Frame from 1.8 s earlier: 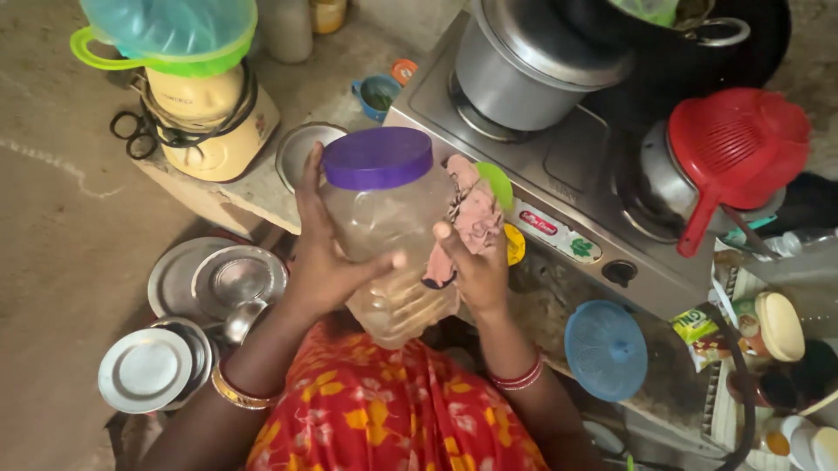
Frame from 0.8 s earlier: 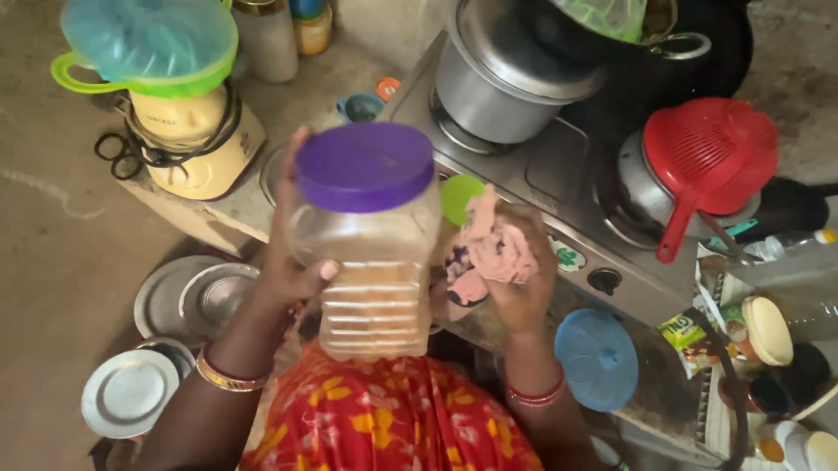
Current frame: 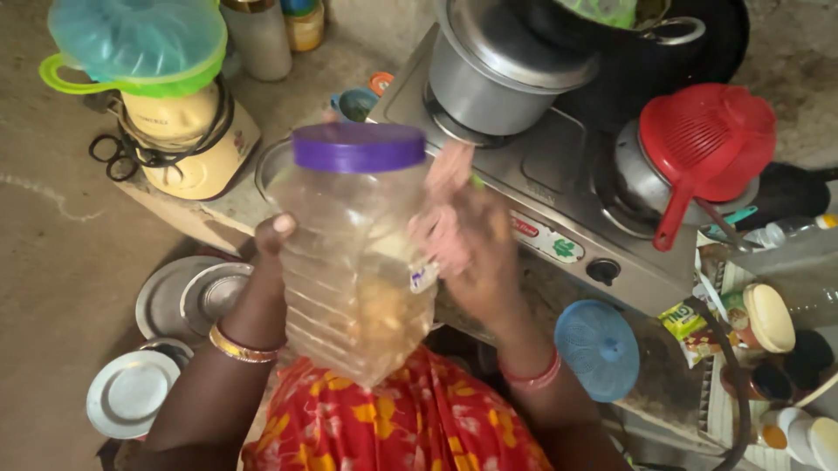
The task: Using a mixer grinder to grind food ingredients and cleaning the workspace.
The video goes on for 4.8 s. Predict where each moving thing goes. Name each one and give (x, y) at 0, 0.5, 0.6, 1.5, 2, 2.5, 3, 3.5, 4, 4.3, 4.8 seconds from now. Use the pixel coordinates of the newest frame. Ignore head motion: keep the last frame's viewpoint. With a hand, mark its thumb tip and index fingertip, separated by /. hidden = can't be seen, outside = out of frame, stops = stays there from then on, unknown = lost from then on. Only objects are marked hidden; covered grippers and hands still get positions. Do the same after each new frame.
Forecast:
clear plastic jar with purple lid: (359, 251) (385, 214) (386, 199) (386, 195) (375, 192) (373, 195) (369, 222) (374, 38) outside (370, 2) outside
pink patterned cloth: (443, 216) (478, 235) (416, 244) (412, 268) (391, 284) (400, 279) (468, 230) (419, 248) (408, 169) (408, 151) (377, 129)
left hand: (288, 219)/(327, 123) (370, 213)/(311, 108) (390, 223)/(308, 109) (398, 221)/(301, 123) (384, 210)/(278, 120) (382, 221)/(283, 127) (298, 204)/(286, 106) (377, 36)/outside (407, 16)/outside (396, 34)/outside (373, 22)/outside
right hand: (440, 253)/(436, 200) (430, 282)/(449, 224) (419, 279)/(427, 222) (420, 277)/(409, 238) (408, 296)/(396, 243) (409, 285)/(395, 247) (451, 248)/(453, 245) (422, 244)/(426, 217) (409, 163)/(420, 146) (409, 142)/(423, 124) (379, 123)/(383, 107)

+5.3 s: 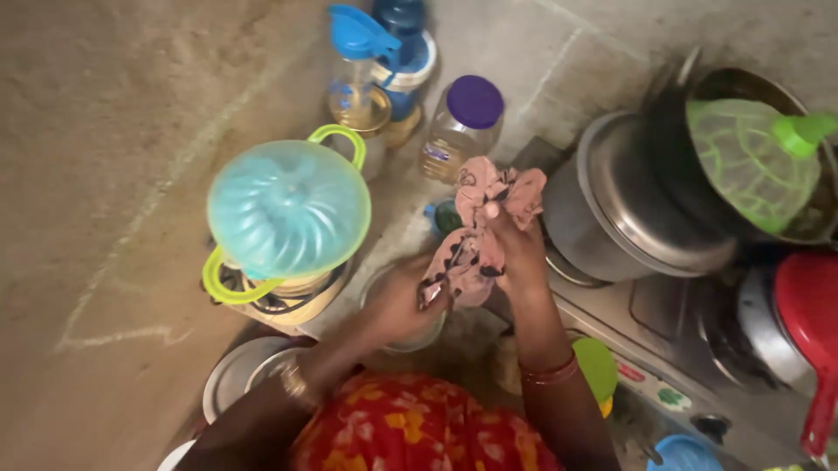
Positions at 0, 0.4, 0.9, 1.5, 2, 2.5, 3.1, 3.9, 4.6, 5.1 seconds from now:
pink patterned cloth: (482, 225) (383, 266) (428, 325) (489, 353) (475, 364) (388, 368) (434, 332) (323, 222) (426, 114) (490, 178)
green colander with blue cover: (288, 212) (288, 212) (365, 164) (483, 97) (497, 112) (438, 154) stops
cream mixer grinder base: (295, 298) (295, 298) (295, 298) (295, 298) (295, 298) (295, 298) (295, 298) (295, 298) (295, 298) (272, 285)
round steel lid: (403, 314) (403, 314) (403, 314) (403, 314) (403, 314) (403, 314) (378, 324) (386, 344) stops
black power cord: (299, 302) (299, 302) (299, 302) (299, 302) (299, 302) (299, 302) (299, 302) (299, 302) (294, 189) (314, 291)
beige looped cord: hidden hidden hidden hidden hidden hidden (261, 329) (261, 329) (406, 206) (366, 256)
left hand: (445, 285)/(456, 255) (193, 272)/(145, 253) (318, 229)/(320, 190) (482, 136)/(457, 115) (501, 143)/(495, 138) (254, 248)/(254, 231) (354, 333)/(345, 306) (240, 303)/(229, 290) (386, 166)/(387, 142) (289, 270)/(238, 223)
right hand: (488, 207)/(492, 176) (378, 246)/(371, 235) (428, 312)/(421, 285) (488, 352)/(484, 315) (474, 363)/(468, 325) (387, 379)/(387, 347) (415, 336)/(432, 310) (301, 237)/(313, 195) (406, 89)/(450, 42) (496, 132)/(518, 95)

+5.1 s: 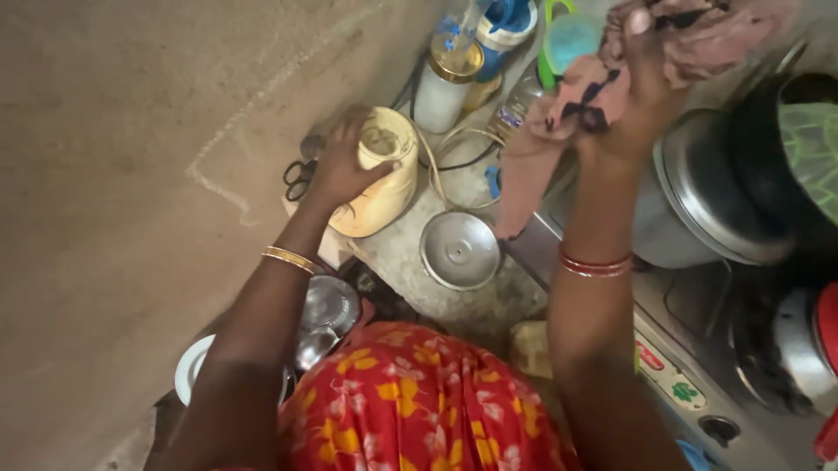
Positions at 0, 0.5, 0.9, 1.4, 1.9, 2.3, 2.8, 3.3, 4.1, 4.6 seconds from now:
pink patterned cloth: (615, 79) (445, 143) (464, 110) (454, 160) (534, 113) (517, 187) (531, 211) (516, 218) (403, 165) (325, 189)
cream mixer grinder base: (377, 173) (375, 174) (360, 175) (368, 166) (368, 166) (368, 166) (368, 166) (368, 166) (367, 215) (364, 191)
round steel lid: (460, 250) (460, 250) (460, 250) (460, 250) (460, 250) (460, 250) (456, 264) (475, 288) (471, 294) (471, 294)
left hand: (394, 165)/(370, 110) (332, 199)/(318, 178) (328, 207)/(322, 183) (324, 172)/(320, 158) (443, 86)/(439, 68) (436, 218)/(433, 205) (427, 250)/(428, 236) (447, 276)/(447, 259) (360, 267)/(362, 253) (322, 193)/(343, 171)
right hand: (639, 26)/(662, 7) (435, 123)/(441, 108) (469, 112)/(474, 92) (468, 167)/(468, 142) (522, 119)/(549, 83) (508, 196)/(531, 157) (518, 219)/(540, 186) (505, 228)/(523, 194) (412, 171)/(407, 156) (347, 214)/(338, 156)

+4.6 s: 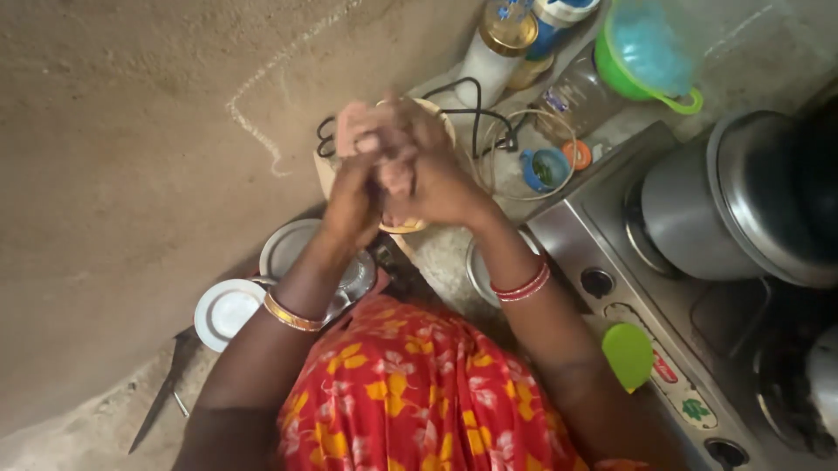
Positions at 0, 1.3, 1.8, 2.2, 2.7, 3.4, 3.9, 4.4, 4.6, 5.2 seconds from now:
pink patterned cloth: (373, 144) (388, 200) (402, 226) (409, 188) (370, 193) (390, 201) (420, 194) (440, 201) (444, 193) (426, 212)
cream mixer grinder base: (416, 150) (411, 165) (406, 165) (406, 165) (406, 165) (416, 151) (396, 159) (403, 177) stops
left hand: (369, 149)/(391, 127) (403, 220)/(403, 193) (413, 246)/(401, 201) (369, 231)/(370, 202) (299, 264)/(304, 244) (359, 163)/(363, 134) (423, 109)/(422, 88) (429, 112)/(433, 94) (428, 114)/(434, 95) (424, 117)/(429, 101)
right hand: (394, 174)/(394, 108) (450, 131)/(449, 114) (415, 224)/(415, 184) (405, 209)/(397, 181) (375, 229)/(362, 192) (417, 218)/(398, 194) (424, 201)/(426, 179) (448, 194)/(457, 173) (453, 179)/(461, 160) (440, 216)/(441, 198)

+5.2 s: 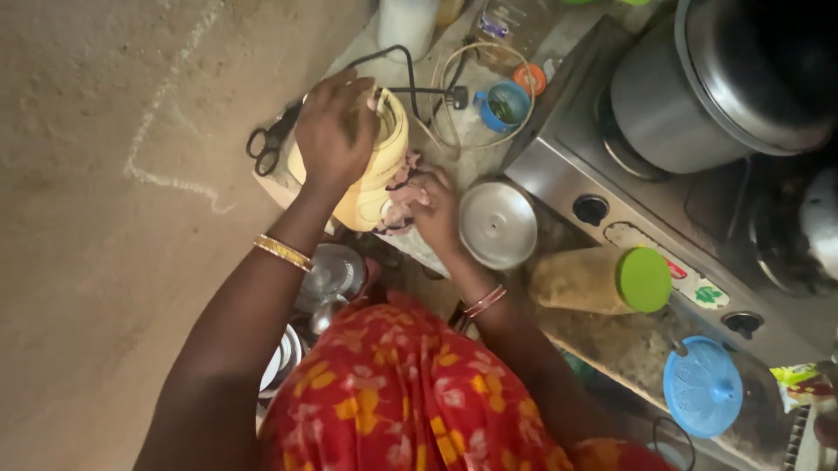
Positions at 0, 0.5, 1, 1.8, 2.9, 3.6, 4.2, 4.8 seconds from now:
pink patterned cloth: (403, 196) (385, 201) (410, 228) (411, 252) (397, 251) (417, 151) (263, 94) (339, 51)
left hand: (366, 102)/(365, 80) (368, 101)/(366, 96) (368, 104)/(366, 99) (373, 116)/(370, 111) (364, 105)/(361, 99) (351, 105)/(348, 71) (280, 103)/(258, 67) (336, 83)/(310, 48)
right hand: (419, 194)/(414, 177) (389, 218)/(385, 193) (378, 266)/(374, 260) (388, 248)/(399, 226) (399, 247)/(401, 224) (417, 112)/(414, 73) (425, 75)/(402, 50) (383, 94)/(373, 80)

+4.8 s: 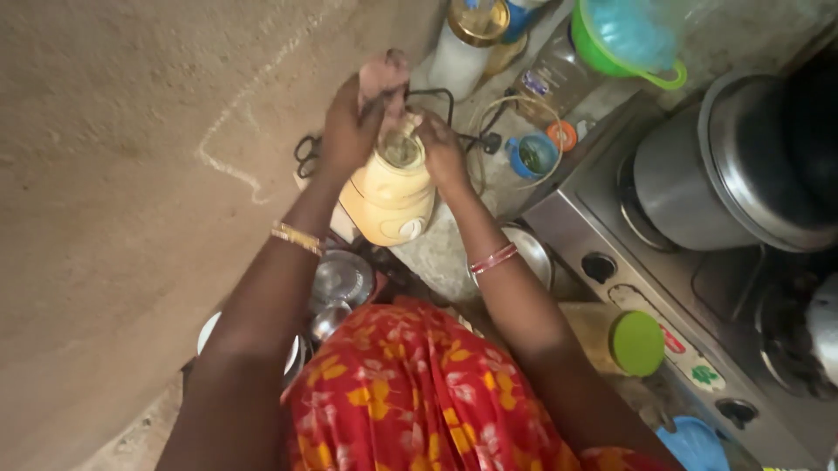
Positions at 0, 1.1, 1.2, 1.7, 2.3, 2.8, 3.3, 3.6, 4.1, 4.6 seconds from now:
pink patterned cloth: (385, 81) (343, 162) (359, 124) (359, 150) (342, 207) (457, 77) (379, 126) (379, 139) (494, 79) (422, 168)
cream mixer grinder base: (390, 186) (387, 183) (387, 185) (382, 172) (372, 175) (378, 167) (372, 181) (370, 184) (377, 172) (375, 175)
left hand: (377, 106)/(361, 75) (348, 181)/(333, 144) (354, 160)/(344, 121) (359, 161)/(340, 136) (310, 184)/(336, 174) (409, 169)/(362, 87) (412, 177)/(341, 92) (413, 177)/(343, 92) (383, 132)/(362, 91) (342, 202)/(358, 163)
right hand: (416, 122)/(409, 110) (411, 130)/(407, 115) (412, 130)/(407, 116) (412, 130)/(410, 110) (398, 162)/(401, 129) (452, 95)/(450, 65) (394, 142)/(380, 138) (389, 147)/(389, 121) (499, 88)/(489, 56) (425, 178)/(424, 164)

